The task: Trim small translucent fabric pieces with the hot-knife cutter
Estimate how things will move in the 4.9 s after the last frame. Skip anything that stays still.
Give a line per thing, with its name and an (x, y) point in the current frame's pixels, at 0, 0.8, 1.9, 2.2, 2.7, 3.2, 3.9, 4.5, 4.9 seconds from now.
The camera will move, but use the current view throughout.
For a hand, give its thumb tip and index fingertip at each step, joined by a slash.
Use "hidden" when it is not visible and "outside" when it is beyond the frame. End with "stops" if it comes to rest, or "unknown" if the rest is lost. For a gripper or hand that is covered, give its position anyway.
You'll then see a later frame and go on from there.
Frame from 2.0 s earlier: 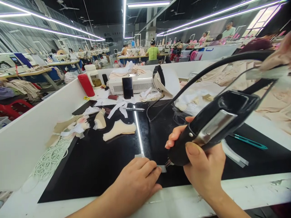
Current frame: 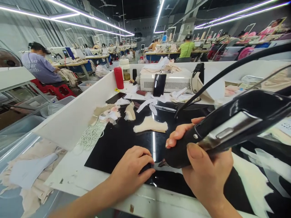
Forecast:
black hot-knife cutter: (230, 128) (210, 130) (213, 136) (207, 132) (206, 138) (214, 138) (227, 138) (242, 129) (230, 129)
translucent fabric piece: (158, 167) (156, 168) (157, 170) (155, 170) (154, 170) (154, 171) (167, 169) (171, 168) (171, 168)
left hand: (152, 170)/(155, 166) (152, 171)/(152, 167) (151, 174)/(155, 171) (151, 176)/(154, 171) (151, 173)/(153, 170) (151, 172)/(151, 170) (149, 173)/(155, 172) (164, 181)/(175, 161) (167, 188)/(175, 160)
right hand: (185, 139)/(195, 124) (178, 138)/(188, 125) (180, 147)/(186, 136) (175, 144)/(183, 131) (180, 145)/(187, 129) unknown

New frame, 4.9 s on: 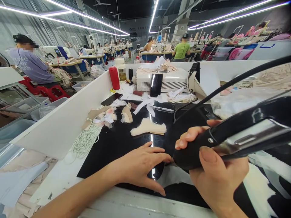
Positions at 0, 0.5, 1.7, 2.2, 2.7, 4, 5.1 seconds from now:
black hot-knife cutter: (236, 134) (239, 144) (265, 136) (253, 138) (240, 137) (246, 159) (245, 147)
translucent fabric piece: (171, 173) (170, 176) (168, 165) (159, 167) (159, 168) (166, 161) (166, 170)
left hand: (168, 196)/(175, 165) (166, 199)/(175, 164) (155, 168)/(154, 167) (163, 183)/(166, 162) (162, 202)/(171, 165) (162, 172)/(164, 164) (165, 179)/(171, 172)
right hand: (197, 143)/(210, 126) (203, 155)/(211, 133) (226, 140)/(240, 123) (212, 147)/(222, 128) (201, 146)/(214, 130) (216, 161)/(229, 138) (207, 150)/(219, 130)

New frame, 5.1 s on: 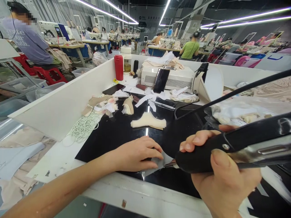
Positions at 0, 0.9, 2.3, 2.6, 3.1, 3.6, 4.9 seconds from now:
black hot-knife cutter: (241, 147) (240, 153) (282, 152) outside outside outside outside
translucent fabric piece: (161, 161) (164, 158) (166, 163) (168, 163) (158, 159) (155, 148) (149, 119)
left hand: (159, 169)/(165, 164) (157, 177)/(165, 167) (160, 180)/(167, 170) (159, 178)/(167, 171) (154, 157)/(156, 153) (154, 146)/(151, 144) (142, 117)/(142, 119)
right hand: (211, 144)/(224, 128) (215, 154)/(222, 132) (234, 148)/(251, 134) (237, 146)/(260, 136) unknown

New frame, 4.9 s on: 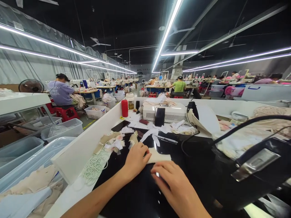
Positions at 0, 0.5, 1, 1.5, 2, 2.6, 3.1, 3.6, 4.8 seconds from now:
left hand: (149, 153)/(148, 155) (174, 188)/(173, 188) outside outside outside outside outside outside outside

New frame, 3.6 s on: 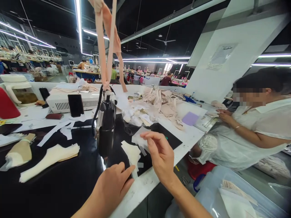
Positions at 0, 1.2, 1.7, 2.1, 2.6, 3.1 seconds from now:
translucent fabric piece: (140, 138) (101, 191) (91, 189) (92, 187) (90, 182) (88, 184)
left hand: (129, 178)/(134, 167) (106, 175)/(105, 177) (95, 173)/(93, 178) (93, 173)/(90, 177) (88, 170)/(84, 173) (84, 172)/(85, 172)
right hand: (150, 139)/(144, 138) (106, 183)/(108, 168) (102, 178)/(105, 179) (110, 174)/(109, 177) (109, 175)/(108, 179) (108, 180)/(107, 189)

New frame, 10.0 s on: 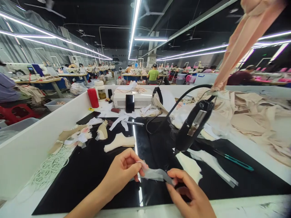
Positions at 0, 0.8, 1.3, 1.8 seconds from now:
translucent fabric piece: (155, 174) (148, 179) (147, 174) (146, 169)
left hand: (146, 164)/(139, 167) (153, 185)/(147, 168) unknown
right hand: (167, 184)/(168, 175) (152, 175)/(147, 176) (172, 172)/(170, 163) (151, 180)/(150, 179)

